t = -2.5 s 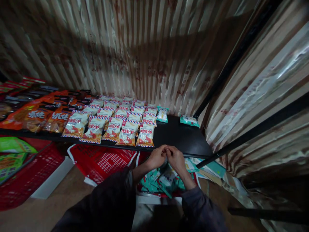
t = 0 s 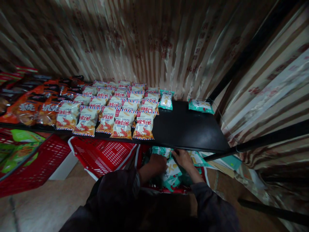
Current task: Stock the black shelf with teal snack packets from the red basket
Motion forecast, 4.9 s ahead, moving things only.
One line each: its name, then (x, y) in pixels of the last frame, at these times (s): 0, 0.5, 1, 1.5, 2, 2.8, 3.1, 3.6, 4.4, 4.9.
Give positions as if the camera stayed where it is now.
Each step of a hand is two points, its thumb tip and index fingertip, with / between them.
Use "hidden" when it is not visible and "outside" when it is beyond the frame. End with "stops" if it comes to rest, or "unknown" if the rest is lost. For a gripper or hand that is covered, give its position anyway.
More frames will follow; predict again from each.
teal snack packet: hidden hidden (175, 156) (174, 157) (181, 155) (179, 130) (177, 130) (172, 123) (182, 116) (175, 125)
left hand: (166, 167)/(164, 163) (167, 165)/(164, 163) (172, 176)/(167, 165) (169, 173)/(163, 164) (172, 165)/(166, 158) (171, 121)/(174, 128) (171, 116)/(173, 123) (162, 110)/(164, 118) (177, 130)/(177, 120) (174, 122)/(171, 117)
right hand: (172, 151)/(172, 152) (172, 149)/(171, 148) (178, 149)/(177, 150) (178, 152)/(177, 155) (190, 139)/(191, 145) (185, 132)/(179, 128) (183, 134)/(180, 128) (177, 136)/(175, 134) (182, 130)/(183, 130) (180, 138)/(179, 136)

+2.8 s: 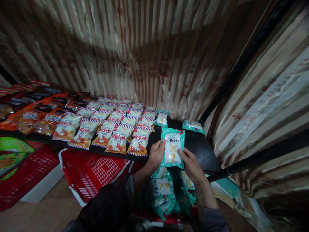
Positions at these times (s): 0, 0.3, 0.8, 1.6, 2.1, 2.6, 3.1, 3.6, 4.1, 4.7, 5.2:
teal snack packet: (172, 148) (171, 148) (166, 141) (176, 135) (170, 142) (163, 154) (171, 140) (178, 134) (168, 134) (178, 152) (183, 154)
left hand: (165, 139)/(169, 146) (165, 134)/(168, 141) (157, 128)/(159, 135) (171, 148)/(171, 138) (168, 140)/(165, 135) (161, 136)/(157, 135) (159, 133)/(157, 128) (171, 138)/(171, 133) (167, 134)/(166, 134) (174, 147)/(174, 148) (175, 165)/(179, 156)
right hand: (178, 150)/(173, 146) (176, 152)/(174, 146) (171, 154)/(169, 153) (175, 148)/(177, 148) (174, 156)/(173, 155) (172, 164)/(172, 170) (178, 154)/(178, 157) (184, 149)/(183, 149) (171, 156)/(165, 149) (189, 144)/(185, 144) (194, 144)/(192, 145)

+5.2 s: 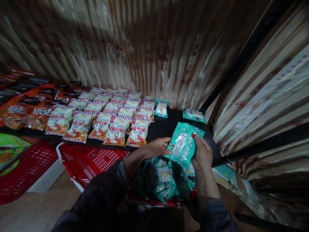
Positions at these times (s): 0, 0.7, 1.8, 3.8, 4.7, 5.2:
teal snack packet: (183, 144) (170, 125) (173, 127) (174, 127) (171, 129) (165, 112)
left hand: (176, 155)/(179, 146) (170, 136)/(166, 126) (169, 131)/(170, 130) (172, 138)/(168, 134) (166, 141)/(165, 129) (164, 122)/(161, 115)
right hand: (195, 134)/(192, 135) (179, 138)/(179, 136) (181, 138)/(180, 136) (181, 137)/(180, 136) (176, 141)/(179, 139) (170, 120)/(171, 119)

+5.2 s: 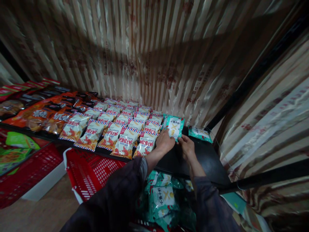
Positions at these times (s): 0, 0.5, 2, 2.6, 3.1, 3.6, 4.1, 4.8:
teal snack packet: (163, 197) (163, 197) (163, 197) (163, 197) (163, 197) (163, 197) (164, 200) (174, 207)
left hand: (172, 138)/(169, 130) (175, 137)/(172, 134) (173, 139)/(171, 135) (173, 140)/(171, 136) (175, 144)/(177, 143) (163, 205)/(166, 188) (156, 203)/(163, 187) (164, 199)/(165, 189)

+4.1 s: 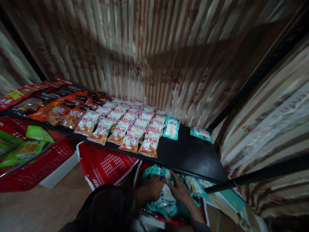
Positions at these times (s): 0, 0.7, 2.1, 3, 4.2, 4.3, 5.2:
teal snack packet: (165, 192) (174, 198) (190, 174) (183, 162) (191, 157) (191, 156) (186, 150)
left hand: (157, 193)/(164, 180) (166, 190)/(166, 182) (184, 161)/(184, 159) (183, 151)/(184, 148) (188, 162)/(184, 152) (187, 161)/(183, 152) (185, 153)/(182, 148)
right hand: (168, 181)/(169, 172) (180, 186)/(177, 189) (195, 176)/(185, 173) unknown

